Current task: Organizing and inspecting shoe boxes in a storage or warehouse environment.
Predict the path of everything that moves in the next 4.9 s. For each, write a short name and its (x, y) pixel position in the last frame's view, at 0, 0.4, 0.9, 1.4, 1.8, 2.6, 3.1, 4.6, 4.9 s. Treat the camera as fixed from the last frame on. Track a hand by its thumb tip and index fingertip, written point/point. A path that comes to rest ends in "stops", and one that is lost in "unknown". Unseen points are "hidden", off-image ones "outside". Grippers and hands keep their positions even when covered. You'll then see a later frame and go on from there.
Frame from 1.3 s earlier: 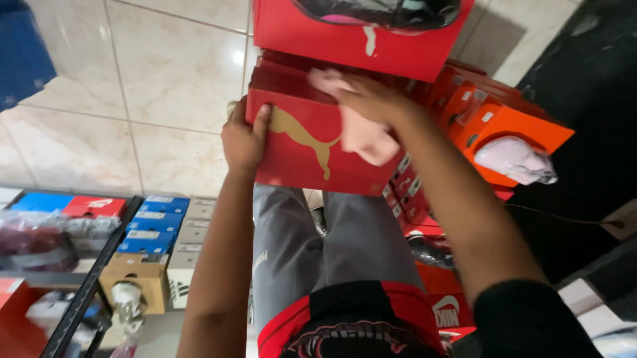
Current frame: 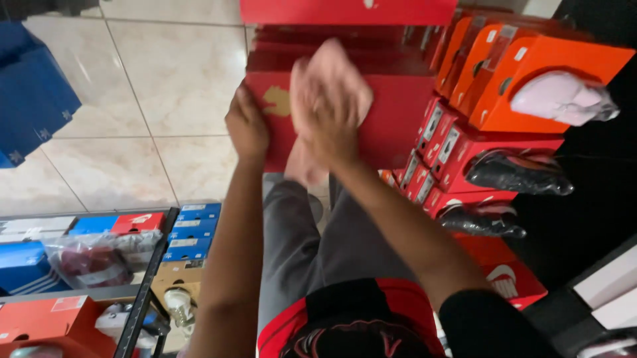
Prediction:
red Puma shoe box with gold logo: (340, 121) (341, 125) (344, 124) (360, 116) (376, 112) (372, 116) (346, 91) (303, 70) (303, 63)
pink cloth: (328, 99) (406, 125) (406, 127) (407, 166) (394, 154) (295, 203) (271, 140) outside outside
left hand: (240, 92)/(249, 84) (274, 103)/(266, 94) (284, 101)/(277, 101) (294, 93)/(259, 69) (321, 89)/(292, 61) (302, 100)/(271, 71) (245, 154)/(257, 149) (314, 8)/outside (287, 12)/outside
right hand: (309, 127)/(311, 96) (425, 82)/(445, 57) (423, 98)/(434, 80) (431, 156)/(420, 157) (373, 214)/(368, 211) (291, 183)/(295, 198) (342, 161)/(332, 141) (439, 13)/outside outside

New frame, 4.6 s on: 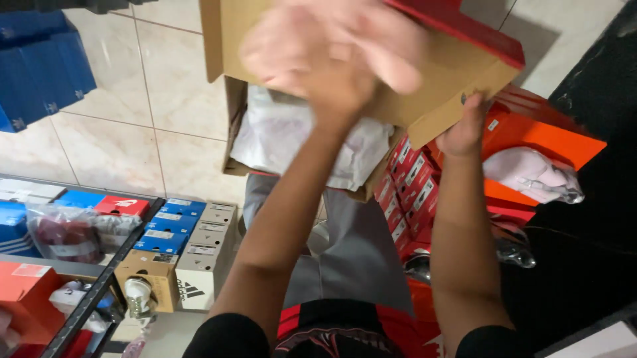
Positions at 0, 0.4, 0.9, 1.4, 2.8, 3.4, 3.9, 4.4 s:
red Puma shoe box with gold logo: (333, 109) (337, 106) (337, 112) (345, 122) (313, 124) (329, 126) (375, 155) (357, 162)
pink cloth: (328, 45) (328, 46) (309, 35) (334, 56) (392, 91) (317, 53) (255, 241) (284, 189)
left hand: (358, 65)/(344, 39) (333, 58)/(295, 33) (334, 46)/(314, 13) (344, 81)/(345, 70) (393, 121)/(395, 103) (325, 87)/(320, 68) (261, 216)/(256, 209) (306, 152)/(287, 130)
right hand: (458, 98)/(434, 72) (480, 95)/(453, 60) (491, 87)/(460, 49) (487, 94)/(475, 62) (440, 102)/(444, 83) (466, 85)/(442, 57) (501, 174)/(451, 171) (398, 176)/(416, 157)

